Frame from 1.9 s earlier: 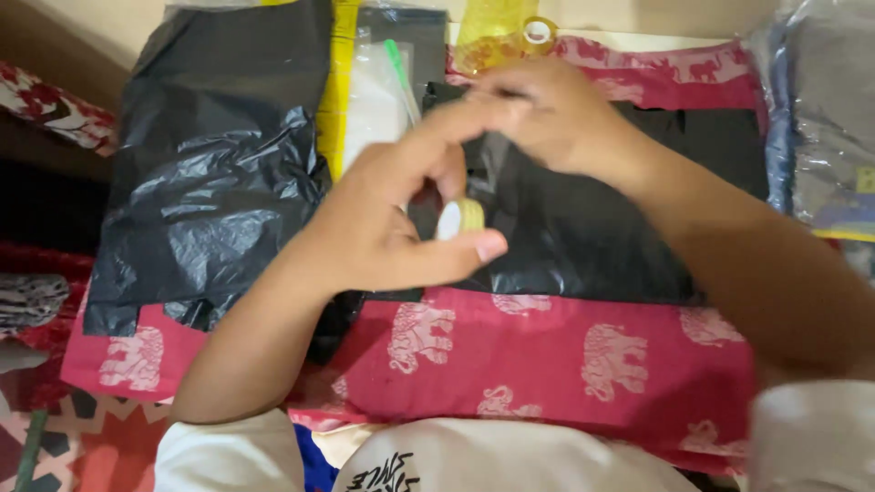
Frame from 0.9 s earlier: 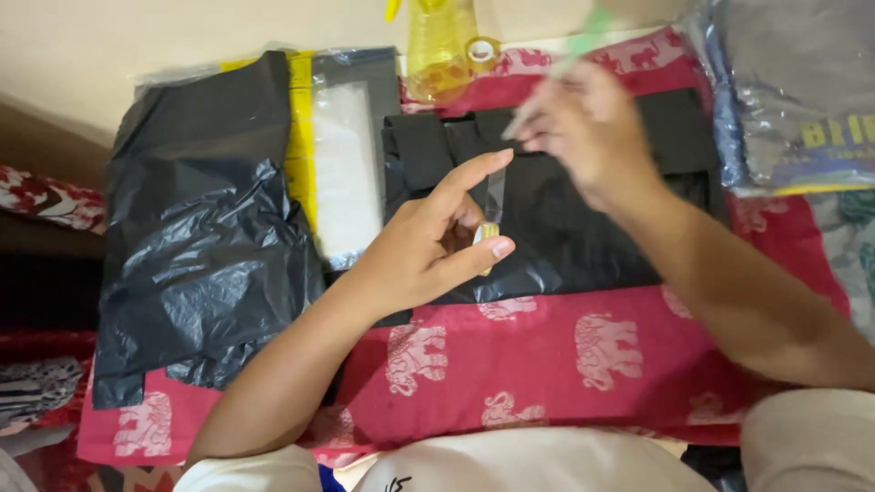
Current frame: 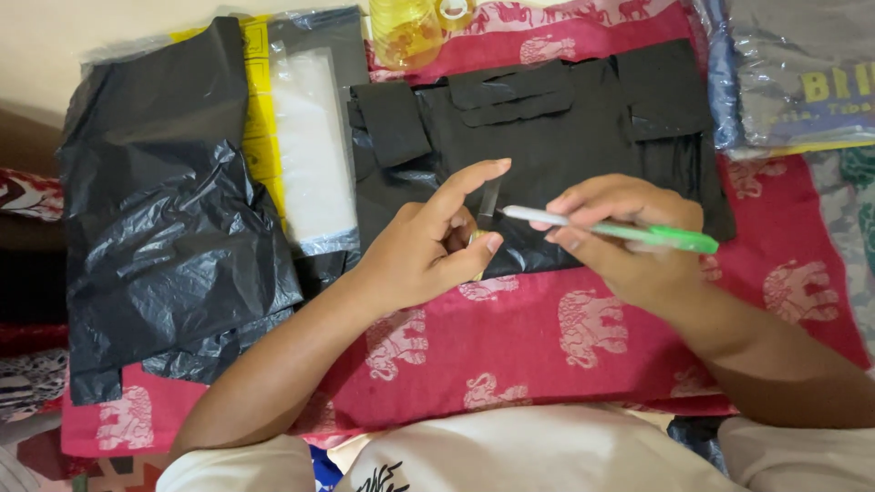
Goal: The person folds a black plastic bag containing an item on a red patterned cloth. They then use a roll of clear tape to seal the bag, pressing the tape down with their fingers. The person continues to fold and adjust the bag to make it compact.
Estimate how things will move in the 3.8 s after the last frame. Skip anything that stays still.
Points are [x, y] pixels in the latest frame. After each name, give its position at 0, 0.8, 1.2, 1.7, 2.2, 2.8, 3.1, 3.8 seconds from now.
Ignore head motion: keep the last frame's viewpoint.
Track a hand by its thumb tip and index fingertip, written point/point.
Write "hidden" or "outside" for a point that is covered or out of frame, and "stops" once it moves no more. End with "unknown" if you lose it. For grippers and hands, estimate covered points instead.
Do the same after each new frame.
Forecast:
small roll of clear tape: [479, 243] [477, 244] [479, 244] [326, 214] [345, 205] [314, 178] [304, 169] [289, 156]
green and clear utility knife: [611, 228] [580, 257] [579, 258] [506, 185] [434, 175] [344, 162] stops
strip of clear tape: [489, 198] [493, 201] [437, 170] [351, 122] [370, 104] [449, 145] [469, 125] [511, 80]
left hand: [490, 250]/[499, 167] [494, 252]/[499, 168] [497, 254]/[504, 168] [359, 246]/[297, 91] [367, 227]/[347, 104] [376, 207]/[374, 96] [323, 172]/[282, 118] [486, 138]/[489, 96]
right hand: [560, 240]/[577, 224] [537, 259]/[544, 245] [537, 259]/[543, 245] [479, 206]/[482, 197] [385, 64]/[378, 114] [462, 150]/[461, 162] [560, 85]/[552, 55] [538, 141]/[528, 77]

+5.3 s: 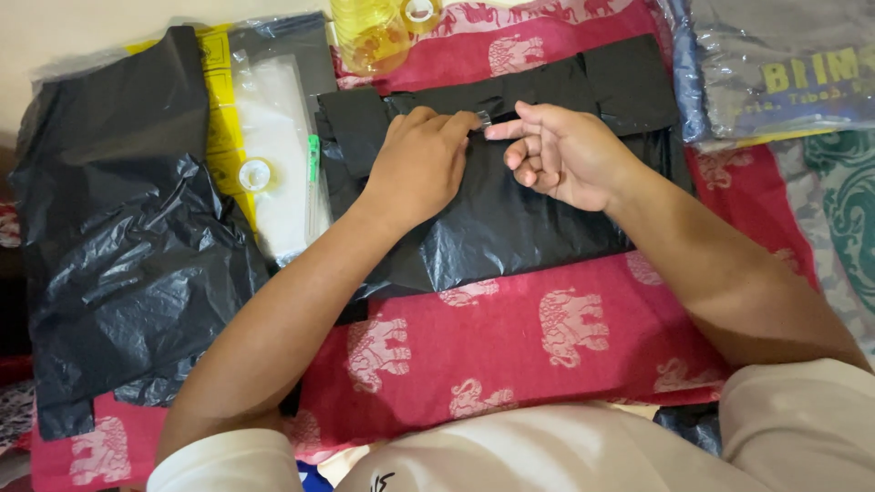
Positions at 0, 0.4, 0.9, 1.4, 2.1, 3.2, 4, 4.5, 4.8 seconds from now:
left hand: [462, 141]/[476, 131] [459, 138]/[468, 122] [458, 139]/[465, 128] [472, 169]/[473, 135] [478, 178]/[473, 131] [473, 155]/[480, 125] [492, 174]/[473, 121] [492, 236]/[469, 178] [434, 304]/[435, 224]
right hand: [521, 101]/[492, 132] [518, 98]/[490, 132] [525, 108]/[495, 137] [525, 86]/[491, 126] [521, 90]/[492, 132] [521, 91]/[491, 145] [524, 140]/[495, 118] [476, 187]/[480, 142] [522, 170]/[522, 118]

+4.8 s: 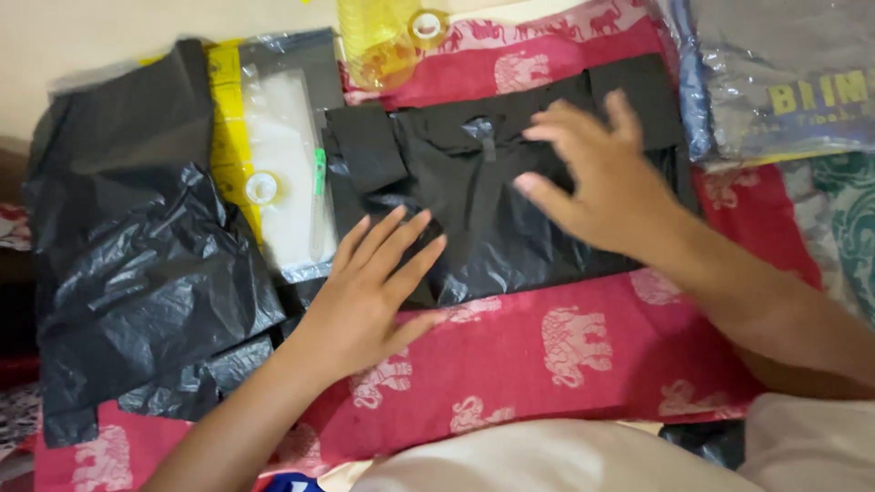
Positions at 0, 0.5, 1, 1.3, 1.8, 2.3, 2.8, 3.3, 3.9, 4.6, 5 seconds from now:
black plastic bag package: [509, 184] [504, 191] [507, 198] [510, 193] [520, 212] [478, 251] [495, 259] [500, 267] [503, 264] [496, 269] [494, 269]
left hand: [440, 318]/[443, 239] [377, 306]/[395, 265] [399, 206]/[387, 154] [402, 259]/[378, 192] [453, 193]/[408, 191] [460, 191]/[420, 153] [493, 202]/[454, 152] [478, 178]/[458, 153] [449, 129]/[434, 83] [447, 144]/[423, 50] [449, 152]/[412, 50]
right hand: [530, 187]/[530, 135] [626, 216]/[630, 136] [634, 246]/[631, 163] [622, 280]/[622, 185] [598, 314]/[643, 230] [562, 372]/[546, 306] [585, 279]/[580, 246] [573, 96]/[572, 68] [540, 104]/[533, 73] [530, 117]/[524, 92] [534, 111]/[529, 92]

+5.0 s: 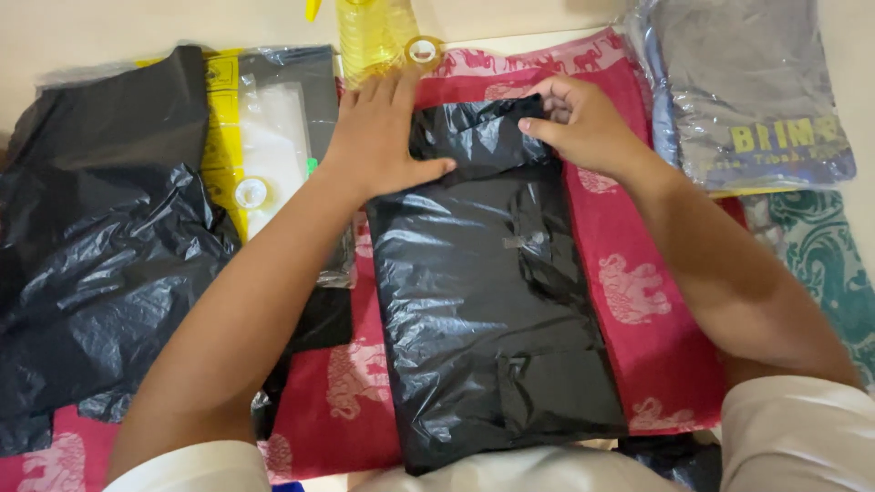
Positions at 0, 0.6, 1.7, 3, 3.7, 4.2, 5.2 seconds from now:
black plastic bag package: [487, 280] [485, 285] [489, 280] [501, 318] [499, 269] [485, 209] [491, 191]
left hand: [447, 165]/[416, 66] [399, 109]/[356, 92] [416, 150]/[399, 131] [413, 225]/[421, 205] [406, 188]/[397, 162] [407, 147]/[425, 135] [481, 146]/[458, 98]
right hand: [529, 130]/[524, 112] [533, 139]/[526, 110] [541, 137]/[537, 116] [544, 214]/[535, 195] [545, 176]/[548, 129] [550, 120]/[529, 123] [488, 135]/[509, 81]

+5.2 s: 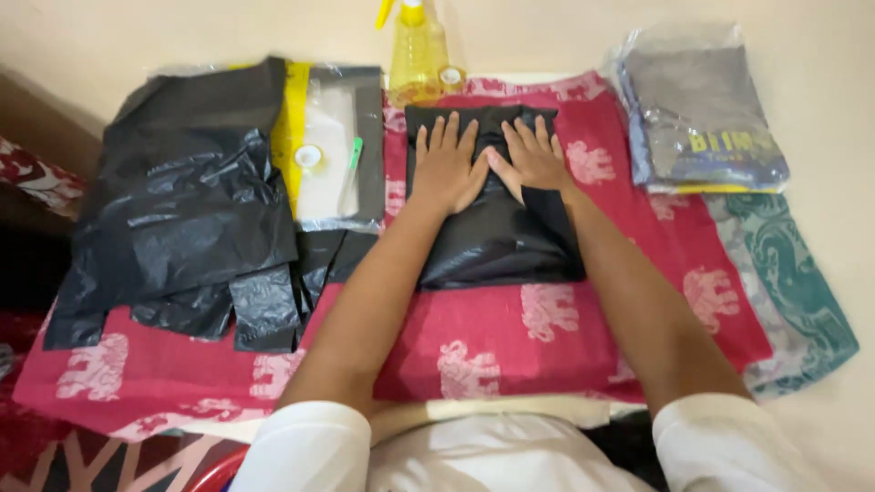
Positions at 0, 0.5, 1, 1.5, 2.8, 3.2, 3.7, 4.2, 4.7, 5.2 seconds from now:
black plastic bag package: [492, 202] [494, 203] [491, 205] [491, 200] [488, 198] [490, 190] [486, 186] [493, 185] [489, 180] [485, 200]
left hand: [487, 155]/[471, 126] [488, 154]/[470, 129] [485, 156]/[464, 126] [475, 144]/[461, 130] [497, 229]/[473, 140] [498, 224]/[462, 143] [496, 229]/[468, 150] [508, 217]/[466, 181] [526, 261]/[517, 242] [503, 283]/[499, 231]
right hand: [491, 159]/[507, 127] [497, 156]/[505, 126] [498, 163]/[506, 132] [547, 120]/[525, 117] [533, 97]/[530, 91] [510, 117]/[511, 92] [511, 123]/[512, 89] [527, 131]/[530, 105] [530, 134]/[529, 104] [529, 193]/[534, 206]

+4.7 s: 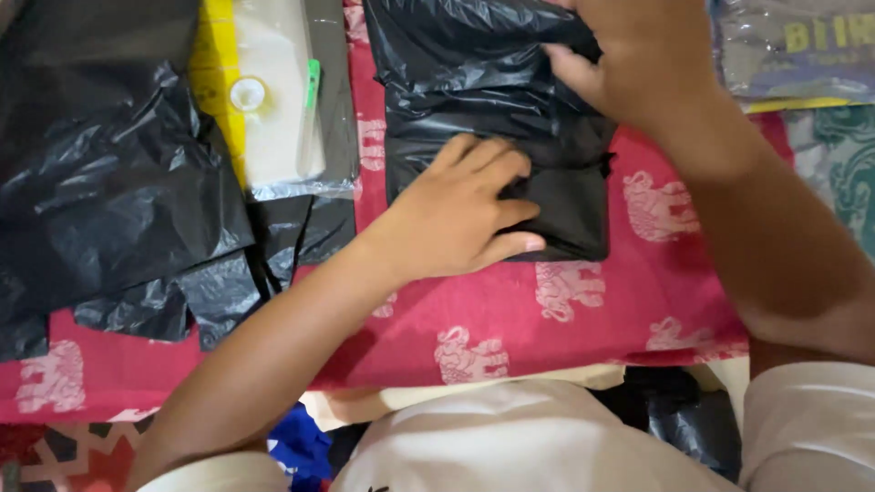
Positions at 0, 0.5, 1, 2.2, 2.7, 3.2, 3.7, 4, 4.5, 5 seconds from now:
black plastic bag package: [492, 123] [488, 150] [501, 172] [488, 199] [481, 195] [498, 192] [493, 203] stops
left hand: [539, 243]/[529, 211] [508, 266]/[506, 189] [508, 257]/[507, 222] [416, 313]/[404, 263] [412, 183]/[416, 148] [427, 213]/[417, 180] [433, 272]/[422, 187] [413, 247]/[417, 179] [401, 250]/[412, 182] [397, 223]/[402, 130]
right hand: [555, 43]/outside [549, 142]/[554, 165] [538, 243]/[539, 160] [520, 269]/[522, 188] [506, 283]/[512, 179] [540, 236]/[554, 204] [548, 254]/[562, 198] [561, 251]/[588, 181] [597, 213]/[586, 185] [590, 174]/[585, 142]

